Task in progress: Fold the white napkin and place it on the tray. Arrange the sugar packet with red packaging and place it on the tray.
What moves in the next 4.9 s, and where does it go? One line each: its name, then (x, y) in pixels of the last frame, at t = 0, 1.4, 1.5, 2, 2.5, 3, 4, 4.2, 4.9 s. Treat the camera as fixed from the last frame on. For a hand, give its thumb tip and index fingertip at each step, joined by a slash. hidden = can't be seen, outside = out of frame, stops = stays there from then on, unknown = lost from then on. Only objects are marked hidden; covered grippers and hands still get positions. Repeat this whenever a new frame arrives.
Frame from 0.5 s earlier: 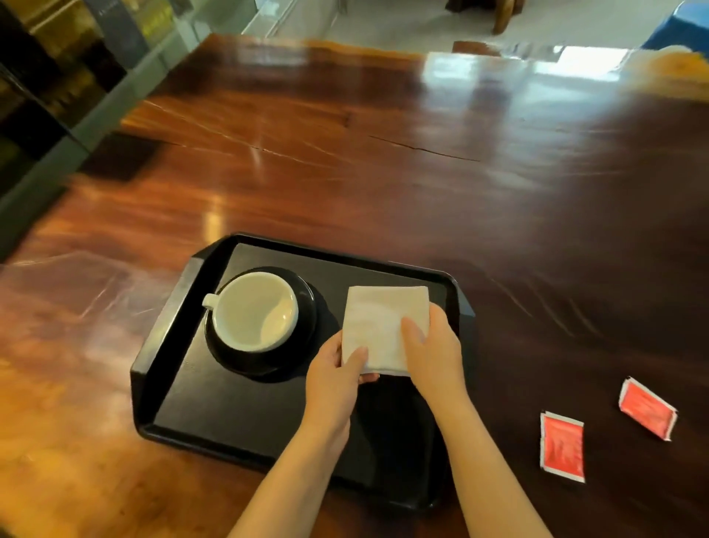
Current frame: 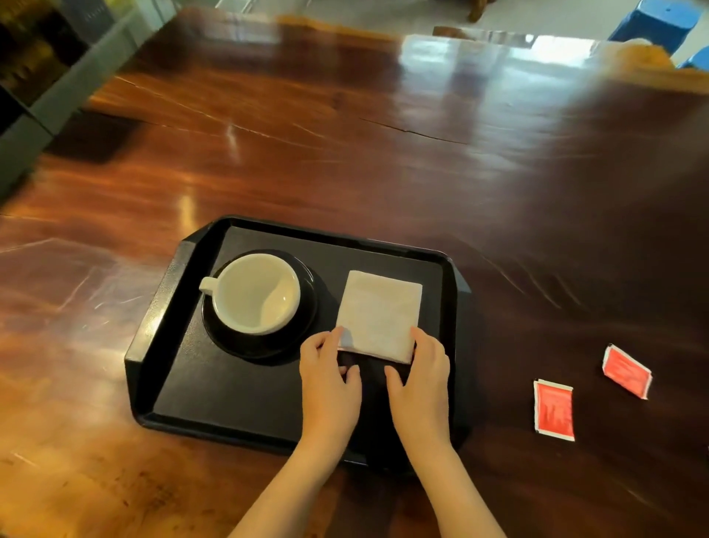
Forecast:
red sugar packet: (554, 409) (589, 410) (617, 410) (587, 391) (611, 395) (622, 399) (666, 440) (665, 401) (670, 400)
red sugar packet: (627, 372) (627, 372) (627, 372) (631, 373) (623, 392) (625, 391) (644, 431) (641, 391) (639, 391)
red sugar packet: hidden outside outside outside outside outside (646, 424) (640, 386) (642, 392)
left hand: (355, 363)/(340, 322) (564, 395)/(564, 390) (586, 397)/(587, 398) (574, 385)/(555, 369) (604, 384)/(597, 379) (611, 384)/(604, 374) (667, 415)/(633, 387) (646, 378)/(636, 364) (621, 383)/(635, 380)
right hand: (389, 362)/(409, 325) (584, 413)/(590, 401) (616, 409)/(618, 397) (628, 378)/(636, 364) (629, 397)/(641, 391) outside (637, 412)/(618, 360) (686, 444)/(705, 342) (637, 425)/(630, 336)

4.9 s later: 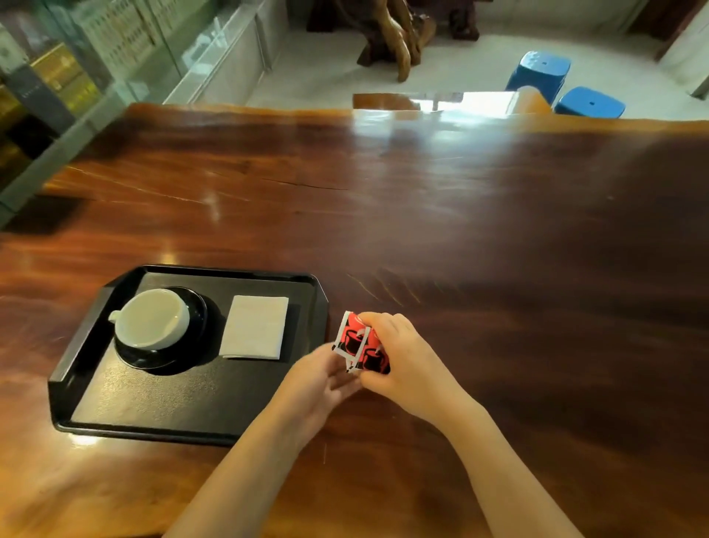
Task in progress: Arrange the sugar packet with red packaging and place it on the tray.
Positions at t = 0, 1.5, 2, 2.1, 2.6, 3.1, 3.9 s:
red sugar packet: (361, 344) (316, 364) (198, 393) (192, 392) (187, 394) stops
red sugar packet: (361, 344) (317, 363) (201, 393) (195, 393) (190, 395) stops
red sugar packet: (361, 344) (316, 364) (199, 393) (193, 392) (189, 394) stops
left hand: (348, 340)/(367, 339) (307, 350)/(303, 337) (195, 389)/(193, 369) (189, 390)/(189, 370) (175, 395)/(182, 368) (164, 403)/(167, 367) (167, 406)/(173, 370)
right hand: (354, 365)/(351, 309) (306, 392)/(314, 328) (183, 413)/(209, 361) (183, 406)/(209, 360) (183, 404)/(205, 368) (191, 409)/(219, 373) (190, 411)/(212, 374)

